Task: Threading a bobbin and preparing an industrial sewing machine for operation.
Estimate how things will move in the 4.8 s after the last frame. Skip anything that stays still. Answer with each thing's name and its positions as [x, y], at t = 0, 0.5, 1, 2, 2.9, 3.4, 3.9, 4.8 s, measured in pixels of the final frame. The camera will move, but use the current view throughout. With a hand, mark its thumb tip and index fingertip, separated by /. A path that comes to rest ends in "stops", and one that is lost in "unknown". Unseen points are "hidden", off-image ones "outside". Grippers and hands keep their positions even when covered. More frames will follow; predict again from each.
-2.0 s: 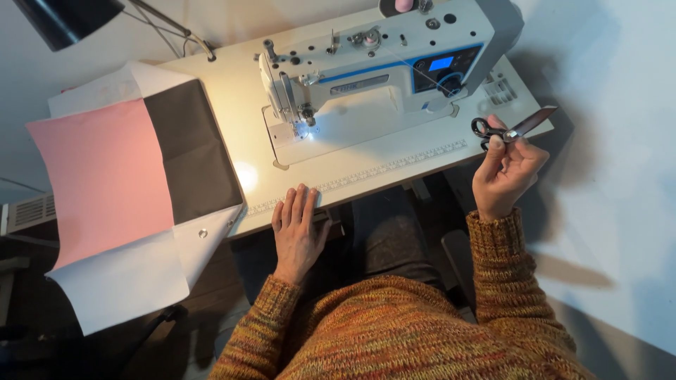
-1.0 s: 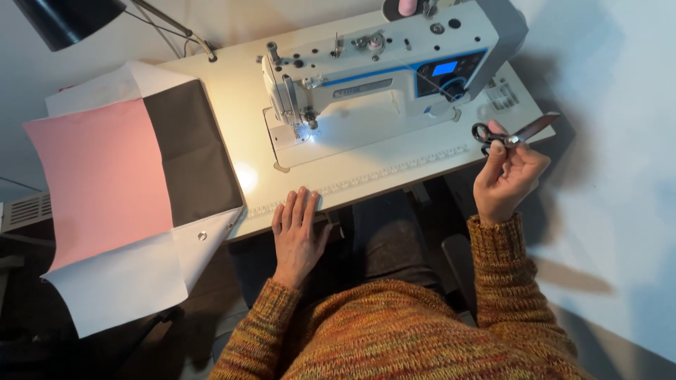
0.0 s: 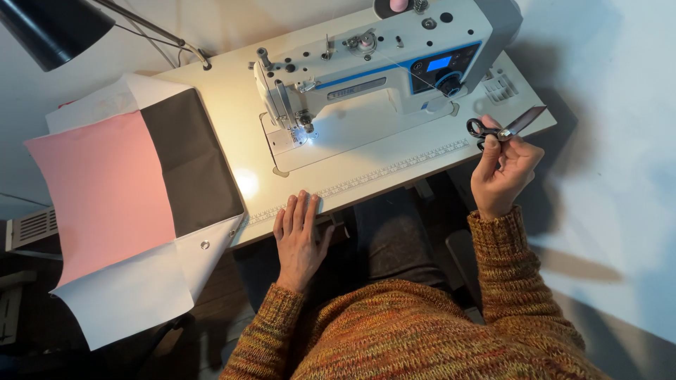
black-handled scissors: [504, 133] [506, 132] [505, 132] [516, 137] [518, 136] [520, 137] stops
right hand: [489, 137]/[506, 139] [492, 137]/[509, 138] [491, 136]/[509, 139] [500, 141]/[517, 142] [502, 141]/[519, 140] [504, 142]/[520, 142] stops

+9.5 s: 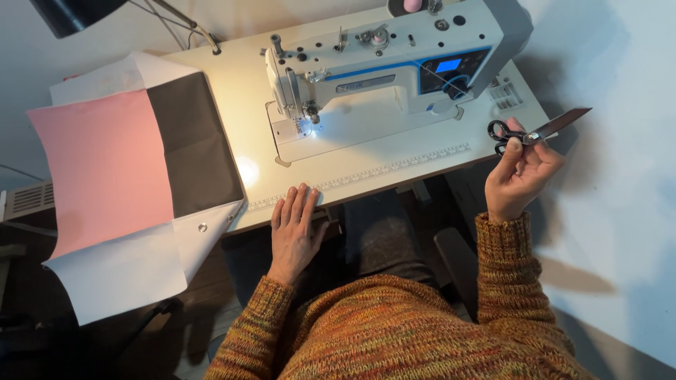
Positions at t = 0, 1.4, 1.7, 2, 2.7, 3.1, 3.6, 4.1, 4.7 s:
black-handled scissors: [531, 137] [538, 137] [538, 138] [539, 139] [534, 137] [531, 140] [539, 144] [545, 141] [547, 136]
right hand: [515, 140]/[531, 142] [521, 140]/[536, 141] [521, 141]/[536, 144] [521, 142]/[536, 144] [519, 140]/[534, 142] [518, 141]/[531, 144] [520, 145]/[536, 149] [528, 143]/[544, 148] [531, 142]/[545, 145]

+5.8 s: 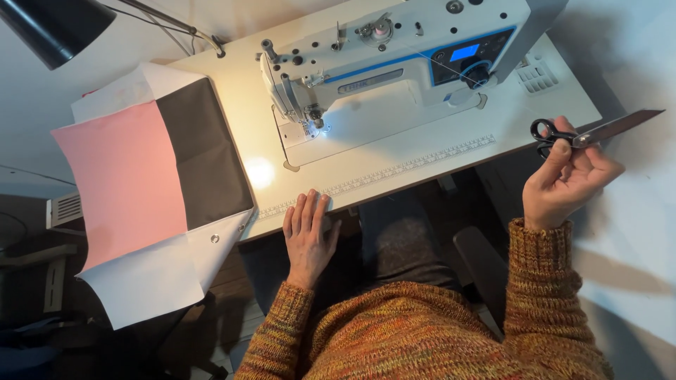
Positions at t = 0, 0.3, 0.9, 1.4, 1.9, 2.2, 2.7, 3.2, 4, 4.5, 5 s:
black-handled scissors: [582, 139] [583, 138] [582, 139] [588, 141] [582, 149] [573, 154] [568, 153] [570, 152] [574, 156] [581, 154] [581, 154]
right hand: [562, 142]/[580, 150] [562, 139]/[579, 146] [565, 137]/[580, 145] [570, 139]/[586, 145] [563, 150]/[583, 152] [553, 154]/[574, 157] [550, 153]/[570, 157] [553, 153]/[572, 156] [556, 154]/[575, 159] stops

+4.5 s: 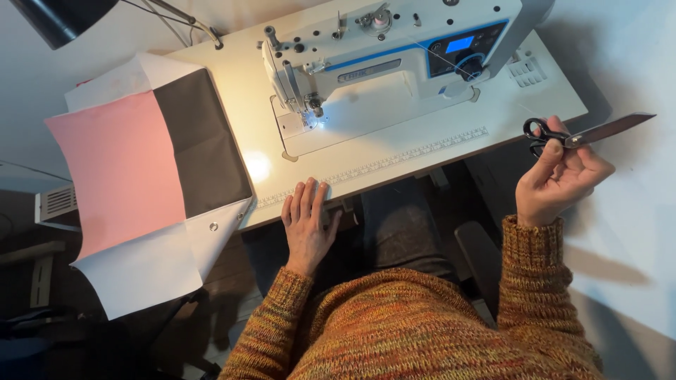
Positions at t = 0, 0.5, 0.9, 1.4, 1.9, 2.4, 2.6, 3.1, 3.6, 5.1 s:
black-handled scissors: [575, 140] [574, 140] [574, 140] [573, 140] [572, 144] [569, 140] [570, 139] [541, 142] [491, 133] [397, 238]
left hand: [337, 214]/[321, 184] [338, 213]/[321, 184] [338, 214]/[321, 184] [338, 213]/[322, 183] [335, 214]/[320, 185] [339, 214]/[323, 184] [339, 214]/[323, 184] [437, 168]/[424, 114] [494, 181]/[487, 171] [457, 281]/[475, 259]
right hand: [555, 141]/[571, 149] [554, 140]/[573, 145] [555, 141]/[572, 147] [553, 141]/[572, 145] [551, 143]/[570, 149] [549, 142]/[569, 144] [549, 139]/[570, 142] [529, 146]/[548, 145] [504, 147]/[514, 135] [434, 256]/[426, 249]

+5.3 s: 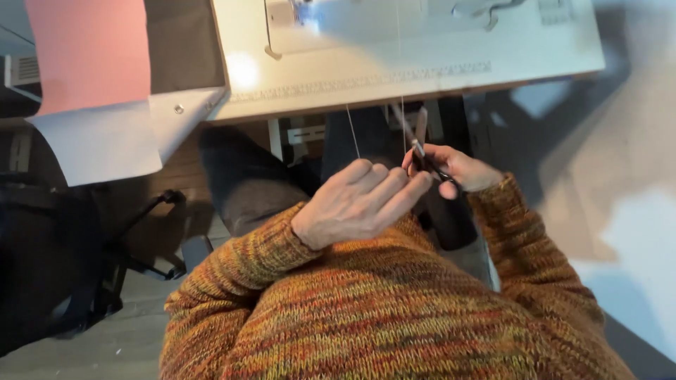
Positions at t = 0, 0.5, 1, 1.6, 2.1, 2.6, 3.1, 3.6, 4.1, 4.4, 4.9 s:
black-handled scissors: [418, 149] [409, 146] [454, 77] [451, 31] stops
small metal bobbin with pink thread: outside outside outside outside outside outside outside outside outside outside [272, 70]
left hand: [401, 192]/[421, 170] [380, 182]/[397, 163] [354, 169]/[369, 152] [350, 168]/[353, 155] [308, 164]/[308, 146] [302, 169]/[303, 152] [300, 165]/[299, 150] [318, 4]/outside outside [293, 77]/[325, 92] [74, 12]/[102, 30]
right hand: [436, 191]/[405, 165] [442, 181]/[398, 165] [470, 116]/[454, 81] outside outside outside unknown

